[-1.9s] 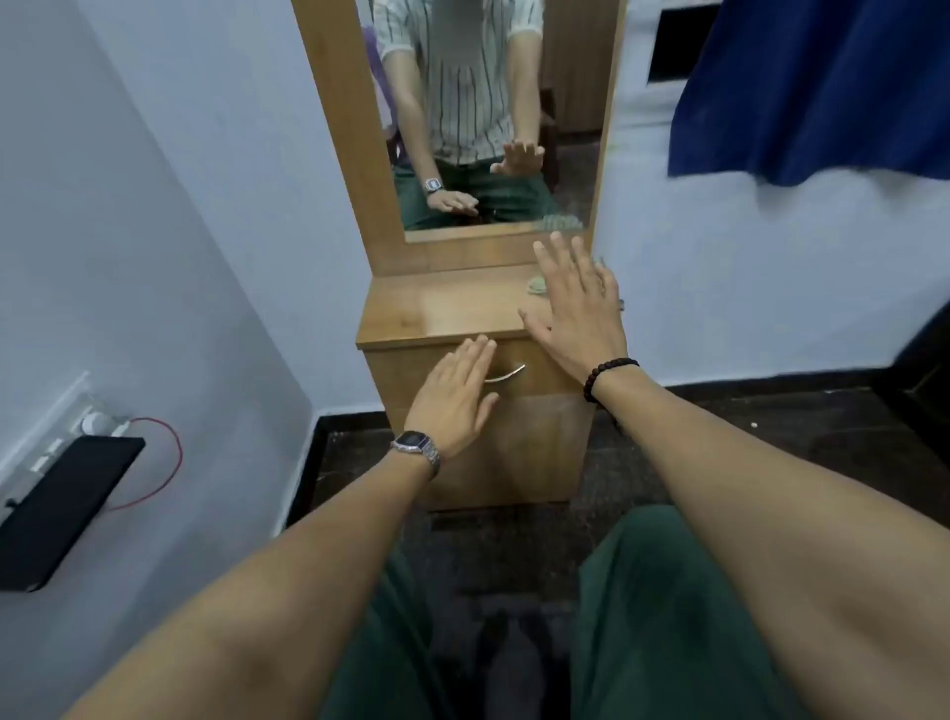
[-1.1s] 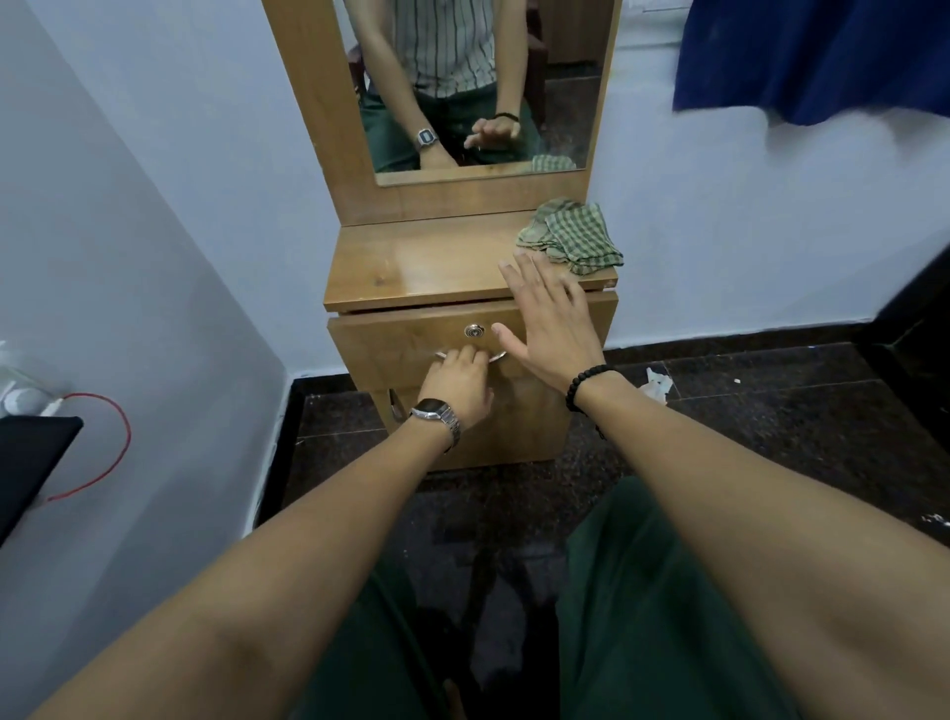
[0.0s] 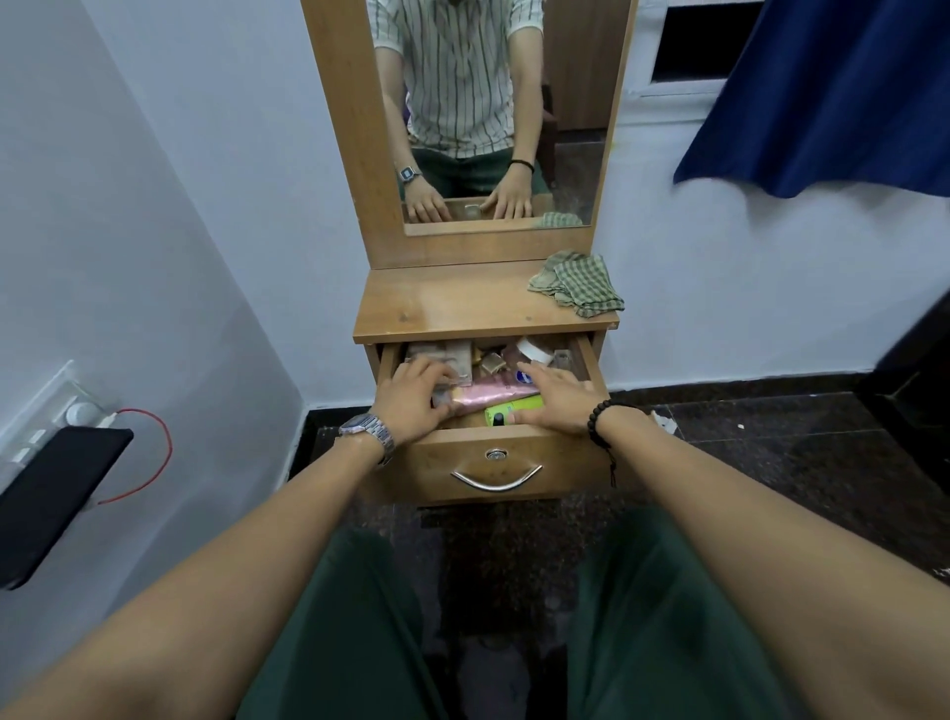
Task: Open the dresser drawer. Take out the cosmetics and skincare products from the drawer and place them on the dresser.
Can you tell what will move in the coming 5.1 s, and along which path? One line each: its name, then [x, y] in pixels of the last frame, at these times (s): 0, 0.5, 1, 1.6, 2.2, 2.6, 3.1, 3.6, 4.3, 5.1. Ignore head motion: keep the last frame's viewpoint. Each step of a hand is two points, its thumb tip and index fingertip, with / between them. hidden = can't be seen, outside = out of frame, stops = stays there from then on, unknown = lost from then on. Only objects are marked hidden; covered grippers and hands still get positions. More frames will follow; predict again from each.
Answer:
wooden dresser drawer: [494, 450] [504, 477] [503, 501] stops
clear plastic box: [444, 361] [444, 361] [433, 394] [425, 370] [385, 290] [380, 276] [374, 267] [391, 277] stops
pink Vaseline tube: [487, 395] [487, 395] [487, 395] [487, 395] [487, 395] [487, 395] [487, 395] [487, 395] [487, 395] [442, 321]
left hand: [454, 402]/[455, 372] [468, 439]/[451, 376] [471, 462]/[452, 401] [438, 417]/[405, 369] [388, 342]/[378, 328] [377, 319]/[373, 304] [368, 306]/[369, 298] [373, 315]/[346, 281] [463, 395]/[463, 370] [459, 395]/[438, 357]
right hand: [504, 417]/[518, 364] [495, 439]/[509, 374] [457, 404]/[474, 383] [483, 387]/[479, 376] [437, 329]/[429, 303] [422, 327]/[418, 293] [395, 323]/[411, 282] [397, 324]/[436, 268] [464, 368]/[463, 311] [474, 258]/[472, 250]

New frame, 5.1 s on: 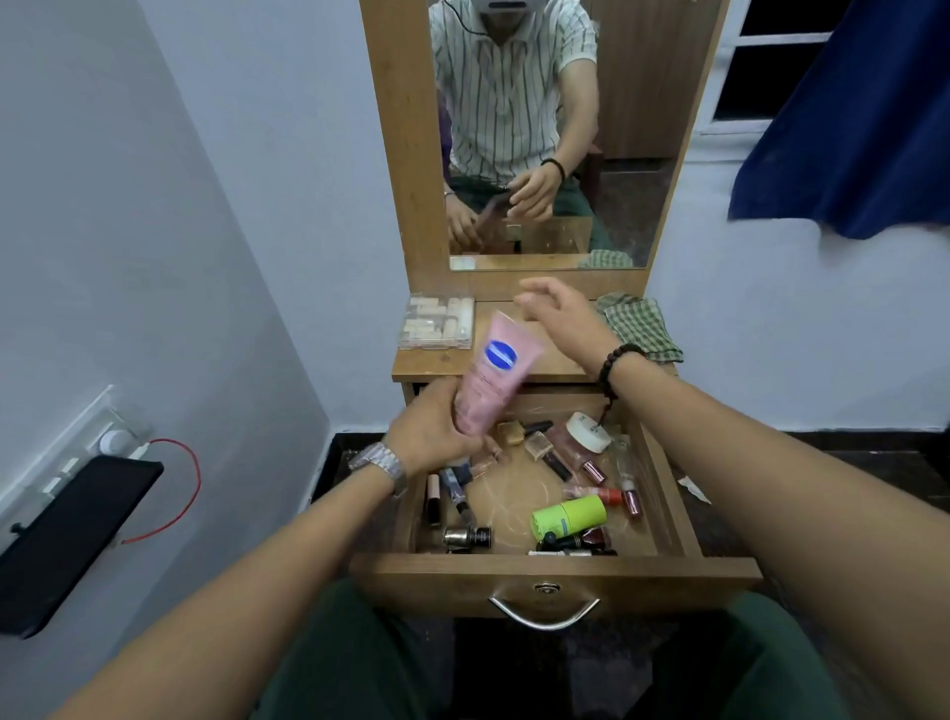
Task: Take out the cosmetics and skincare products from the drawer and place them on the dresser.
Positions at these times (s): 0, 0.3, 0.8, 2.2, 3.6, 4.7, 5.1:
pink Vaseline tube: [494, 376] [415, 264] [418, 233] [418, 241] stops
lime green roll-on bottle: [568, 518] [568, 518] [568, 518] [568, 518] [431, 335] [409, 332] [409, 332]
round white jar: [588, 432] [588, 432] [588, 432] [588, 432] [588, 432] [588, 432] [570, 422]
left hand: [497, 444]/[477, 400] [462, 311]/[414, 285] [436, 278]/[411, 255] [482, 400]/[493, 385] [448, 357]/[429, 336] [417, 395]/[400, 377] [464, 432]/[468, 419]
right hand: [521, 297]/[518, 288] [466, 319]/[459, 305] [447, 305]/[439, 265] [550, 430]/[518, 431] [464, 373]/[448, 347] [515, 427]/[488, 429] [554, 424]/[573, 408]

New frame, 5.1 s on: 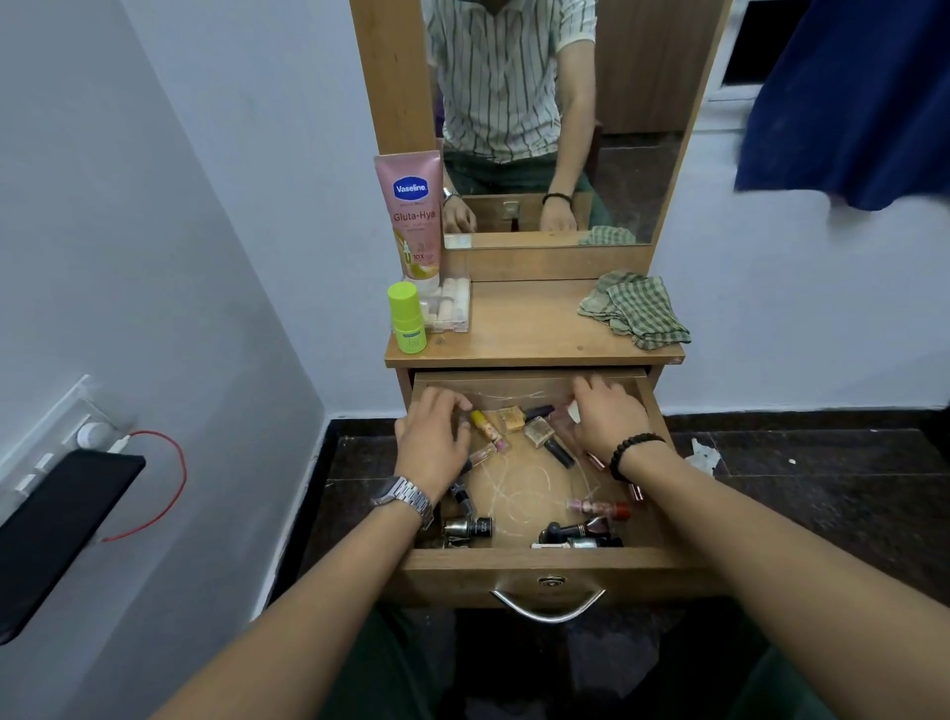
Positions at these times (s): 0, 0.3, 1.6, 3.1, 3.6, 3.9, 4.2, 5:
round white jar: [574, 411] [577, 413] [493, 338] [444, 302] stops
pink perfume bottle with metallic cap: [579, 442] [579, 442] [579, 442] [567, 432] [581, 446] [587, 425] [582, 397] [497, 266]
left hand: [464, 422]/[468, 410] [462, 425]/[468, 415] [469, 436]/[474, 402] [470, 438]/[481, 420] [557, 428]/[572, 411] [562, 425]/[571, 405] [564, 427]/[562, 394] [497, 289]/[503, 281]
right hand: [558, 414]/[578, 396] [569, 442]/[590, 413] [488, 366]/[499, 314] [567, 441]/[582, 427] [584, 450]/[583, 431] [581, 432]/[593, 420] [573, 411]/[590, 378] [505, 318]/[496, 274]

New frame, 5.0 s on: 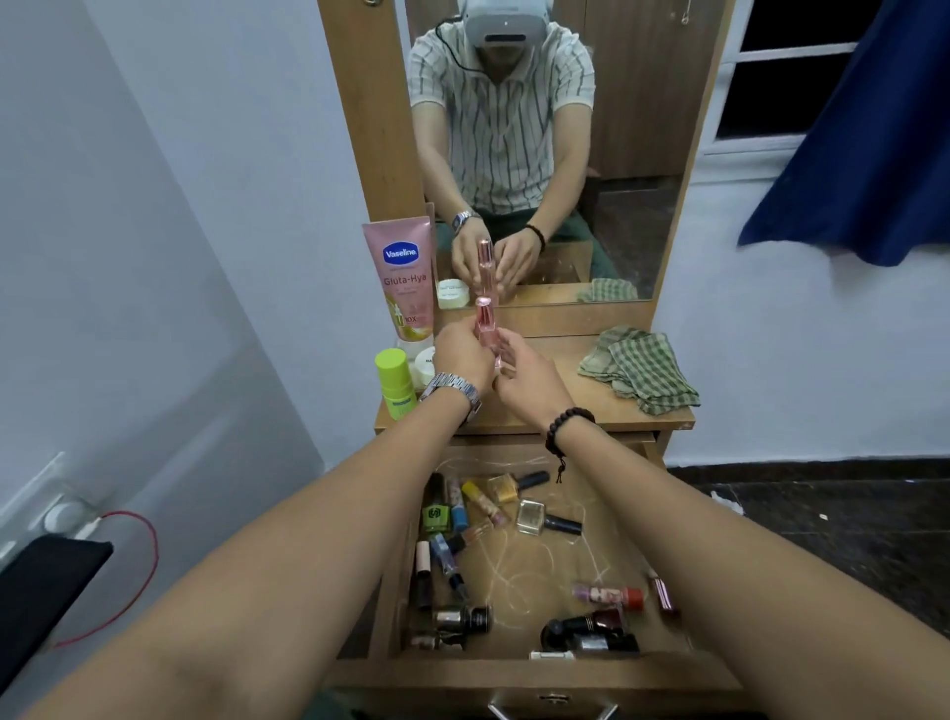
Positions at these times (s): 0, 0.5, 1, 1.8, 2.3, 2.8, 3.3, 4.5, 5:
pink perfume bottle with metallic cap: [487, 325] [479, 306] [476, 299] [475, 328] stops
clear perfume bottle with pink cap: [661, 591] [661, 591] [661, 591] [661, 591] [653, 579] [616, 549] [527, 500] [521, 340] [500, 323]
left hand: [489, 347]/[495, 338] [485, 329]/[482, 329] [497, 334]/[472, 310] [510, 510]/[539, 483] [518, 519]/[544, 499] [537, 535]/[557, 495] [542, 504]/[528, 474] [496, 485]/[483, 414] [495, 483]/[482, 410]
right hand: [498, 377]/[487, 331] [484, 352]/[474, 320] [509, 368]/[512, 320] [631, 569]/[594, 500] [647, 587]/[598, 491] [596, 573]/[583, 479] [530, 486]/[527, 470] [524, 361]/[528, 340] [513, 340]/[510, 325]

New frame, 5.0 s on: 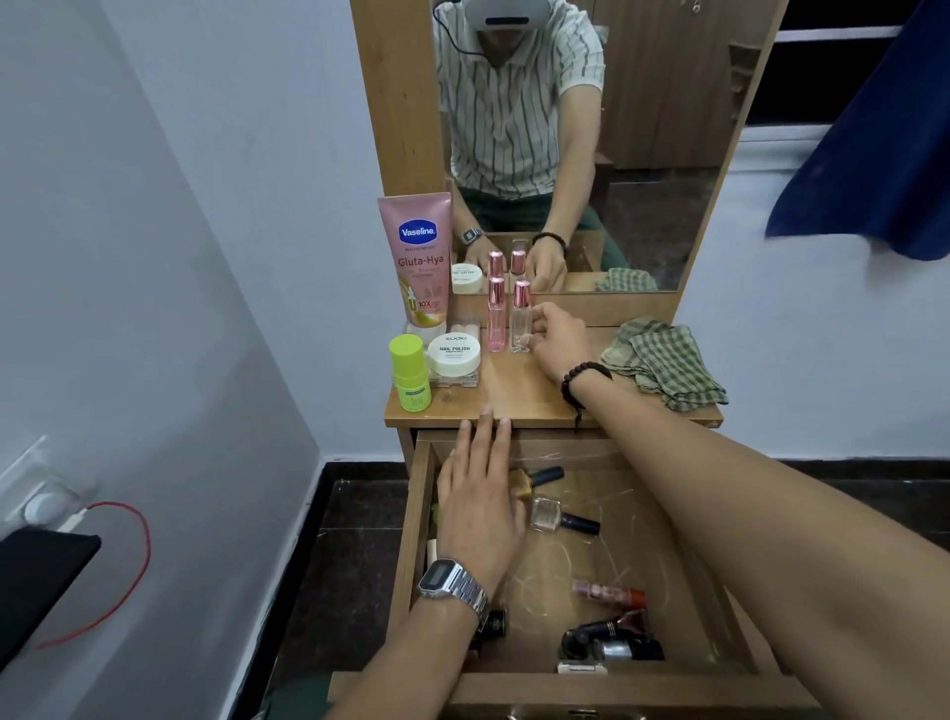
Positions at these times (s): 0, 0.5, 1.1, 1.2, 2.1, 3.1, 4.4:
silvery nail polish with black cap: [558, 517] [558, 517] [558, 517] [547, 513] [548, 489] [505, 323] [495, 349]
left hand: [514, 487]/[504, 409] [498, 492]/[494, 412] [502, 494]/[512, 429] [502, 499]/[518, 448] [557, 510]/[547, 487] [509, 329]/[499, 317] [527, 496]/[522, 466]
right hand: [532, 335]/[529, 319] [553, 374]/[546, 359] [572, 476]/[553, 463] [567, 499]/[559, 489] [553, 497]/[552, 484] [582, 451]/[572, 446] [579, 470]/[573, 470]

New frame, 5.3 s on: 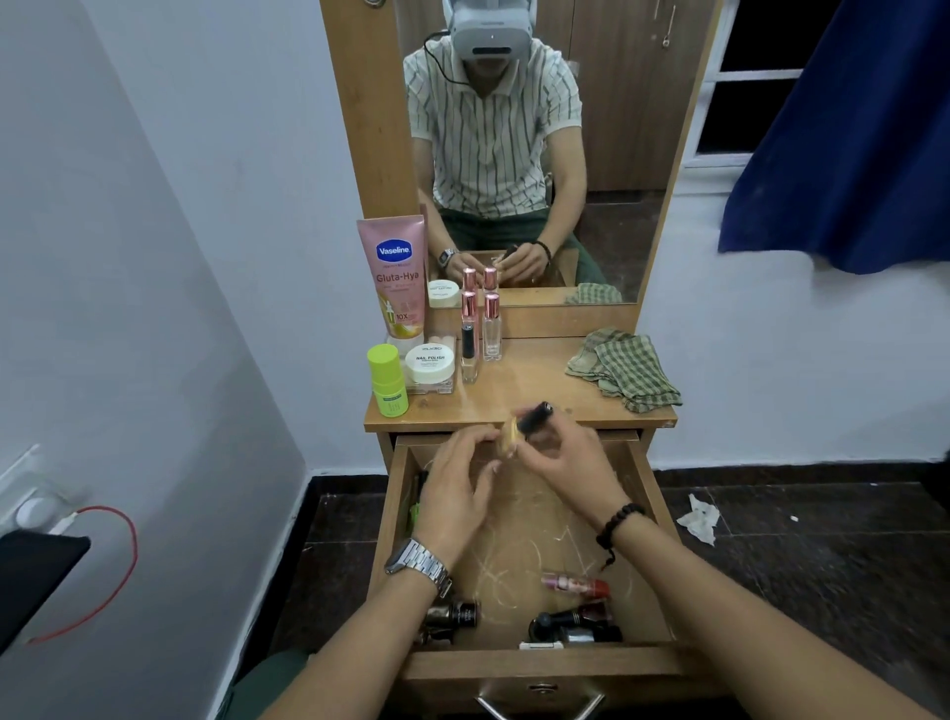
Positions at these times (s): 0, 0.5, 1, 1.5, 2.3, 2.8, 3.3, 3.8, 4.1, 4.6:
yellow nail polish with black cap: [521, 429] [493, 354] stops
yellow lip balm tube: [473, 499] [473, 499] [473, 499] [481, 506] [515, 429] [519, 334] [514, 334] stops
pink lip balm with red cap: [574, 583] [574, 583] [574, 583] [574, 583] [574, 583] [574, 583] [574, 583] [574, 583] [574, 583] [560, 541]
left hand: [497, 462]/[498, 432] [471, 488]/[464, 406] [459, 492]/[458, 405] [451, 478]/[462, 406] [436, 485]/[460, 407] [441, 494]/[460, 411] [445, 496]/[464, 408] [428, 482]/[457, 405] [438, 487]/[459, 409] [446, 492]/[462, 414]
right hand: [510, 444]/[511, 414] [487, 366]/[494, 356] [503, 362]/[506, 346] [491, 494]/[494, 495] [527, 408]/[526, 403] [524, 318]/[523, 306] [519, 321]/[516, 308] [503, 367]/[494, 358] [554, 572]/[554, 559] [549, 538]/[561, 524]

